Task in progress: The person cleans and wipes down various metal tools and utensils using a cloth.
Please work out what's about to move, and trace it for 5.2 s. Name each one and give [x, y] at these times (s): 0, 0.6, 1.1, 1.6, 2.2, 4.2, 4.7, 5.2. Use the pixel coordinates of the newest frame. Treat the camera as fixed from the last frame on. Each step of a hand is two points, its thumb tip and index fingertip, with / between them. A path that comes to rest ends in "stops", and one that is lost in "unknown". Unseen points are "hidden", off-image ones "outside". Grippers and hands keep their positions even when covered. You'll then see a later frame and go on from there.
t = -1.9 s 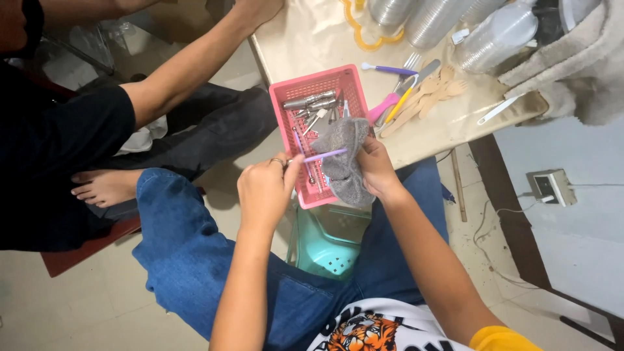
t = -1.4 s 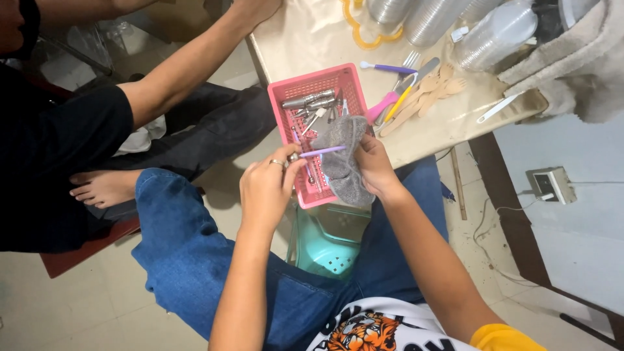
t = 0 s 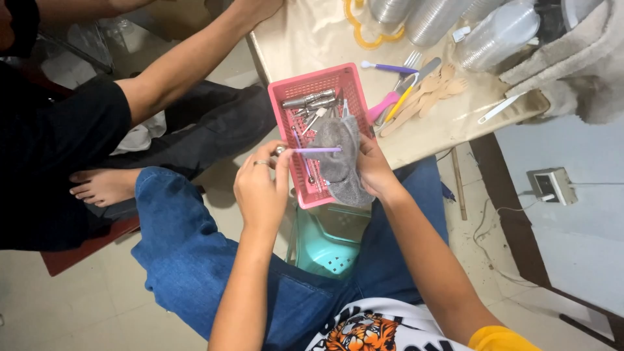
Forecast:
purple ball-tipped modeling tool: [314, 150] [317, 154] [311, 161] [310, 156] [312, 156] [328, 154] [330, 154] [330, 149]
left hand: [290, 152]/[281, 147] [302, 157]/[291, 159] [288, 168]/[280, 165] [288, 162]/[280, 164] [288, 163]/[281, 164] [346, 309]/[341, 303] unknown
right hand: [345, 146]/[338, 134] [341, 147]/[330, 140] [341, 147]/[330, 140] [339, 150]/[331, 139] [339, 149]/[333, 133] [357, 133]/[339, 133] stops

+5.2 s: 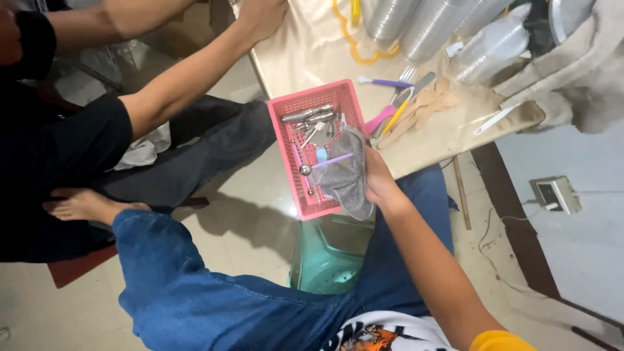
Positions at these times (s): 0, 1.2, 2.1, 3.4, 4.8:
purple ball-tipped modeling tool: [331, 162] [326, 172] [326, 184] [326, 168] [325, 168]
left hand: outside [295, 166]/[290, 183] [289, 166]/[285, 184] [299, 168]/[292, 183] [302, 171]/[295, 178]
right hand: [356, 144]/[339, 144] [368, 160]/[359, 154] [356, 182]/[354, 166] [362, 160]/[355, 154] [354, 161]/[353, 143]

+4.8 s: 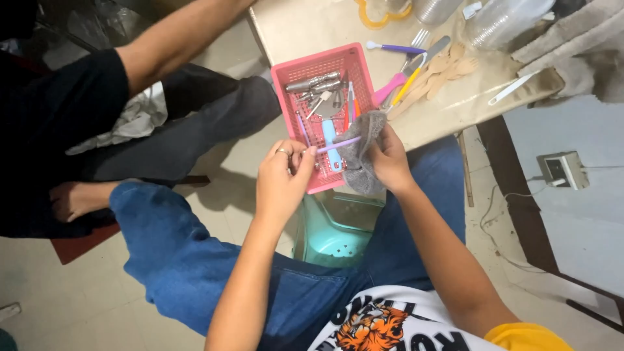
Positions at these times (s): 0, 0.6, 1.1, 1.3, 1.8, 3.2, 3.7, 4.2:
left hand: [312, 149]/[304, 157] [310, 152]/[302, 161] [310, 161]/[301, 169] [311, 156]/[304, 163] [302, 157]/[299, 173] unknown
right hand: [365, 138]/[364, 118] [369, 138]/[366, 119] [370, 139]/[365, 122] [371, 139]/[367, 122] [365, 145]/[361, 128] [376, 131]/[363, 129] [381, 126]/[367, 123] [375, 131]/[363, 125]

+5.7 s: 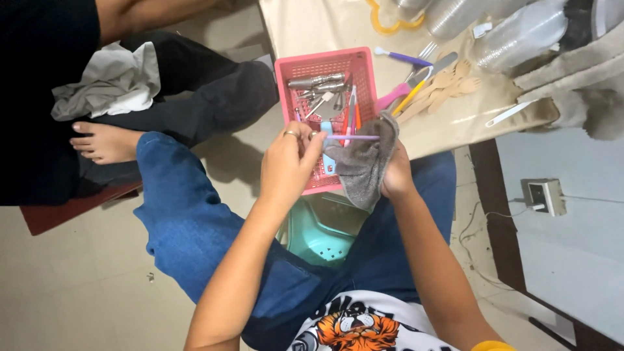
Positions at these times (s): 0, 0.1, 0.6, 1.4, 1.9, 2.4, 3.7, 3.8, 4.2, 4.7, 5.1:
left hand: [323, 136]/[309, 141] [320, 136]/[309, 134] [316, 134]/[308, 122] [320, 138]/[309, 128] [325, 139]/[308, 152] [327, 139]/[313, 135] [328, 141]/[316, 134] [328, 142]/[316, 142] [327, 142]/[314, 145] [328, 146]/[328, 143] [328, 147]/[321, 150]

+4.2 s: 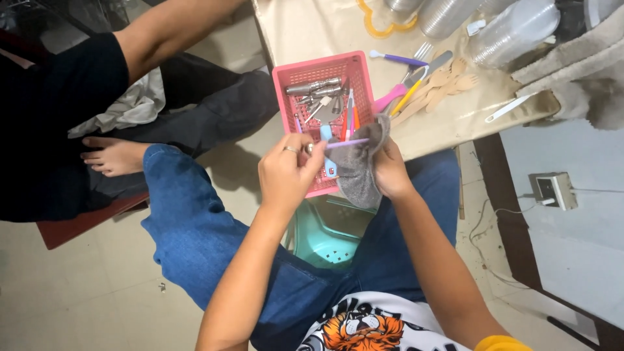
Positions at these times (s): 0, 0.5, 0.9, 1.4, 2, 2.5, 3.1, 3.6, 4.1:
purple ball-tipped modeling tool: [343, 144] [347, 144] [343, 146] [343, 146] [346, 148] [348, 154] [343, 153] [338, 157] [348, 138]
gray cloth: [361, 164] [361, 164] [358, 159] [358, 160] [358, 158] [360, 156] [357, 156] [352, 159] [365, 150]
left hand: [322, 146]/[310, 149] [324, 150]/[324, 146] [324, 150]/[318, 154] [328, 150]/[323, 149] [334, 153]/[327, 156] [338, 163]/[331, 164] [332, 164]/[326, 170] [325, 166]/[323, 165] [265, 197]/[262, 187]
right hand: [371, 138]/[359, 132] [381, 133]/[368, 129] [373, 137]/[360, 133] [368, 139]/[361, 127] [371, 136]/[360, 129] [369, 135]/[356, 130] [367, 133]/[355, 131] [366, 134]/[354, 130] [380, 120]/[368, 128]

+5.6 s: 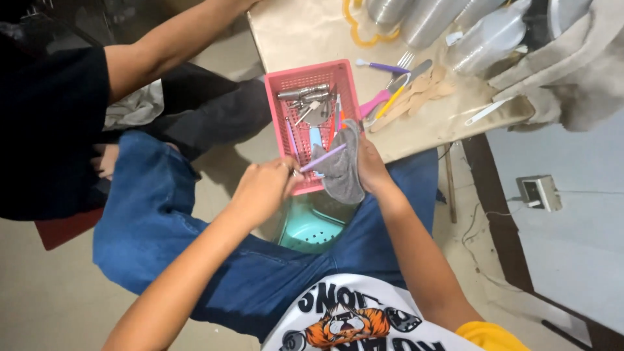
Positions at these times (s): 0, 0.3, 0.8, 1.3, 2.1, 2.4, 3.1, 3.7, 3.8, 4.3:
purple ball-tipped modeling tool: [321, 159] [305, 149] [322, 147] [333, 144] [338, 144] [338, 152] [325, 142] [324, 141] [325, 139] [316, 139]
gray cloth: [341, 164] [333, 169] [351, 157] [356, 151] [360, 150] [358, 151] [361, 151] [351, 156] [349, 154] [337, 164]
left hand: [300, 179]/[294, 174] [275, 140]/[280, 154] [307, 153]/[289, 152] [308, 141]/[296, 166] [327, 159]/[312, 161] [325, 168]/[309, 170] [301, 154]/[301, 165] [304, 144]/[296, 137] [303, 139]/[294, 128] [317, 141]/[324, 140]
right hand: [356, 137]/[340, 140] [339, 146]/[327, 147] [364, 145]/[366, 126] [370, 141]/[369, 125] [370, 135]/[365, 128] [373, 139]/[365, 128] [373, 133]/[359, 126] [360, 136]/[353, 130] [361, 138]/[351, 136] [330, 163]/[334, 163]

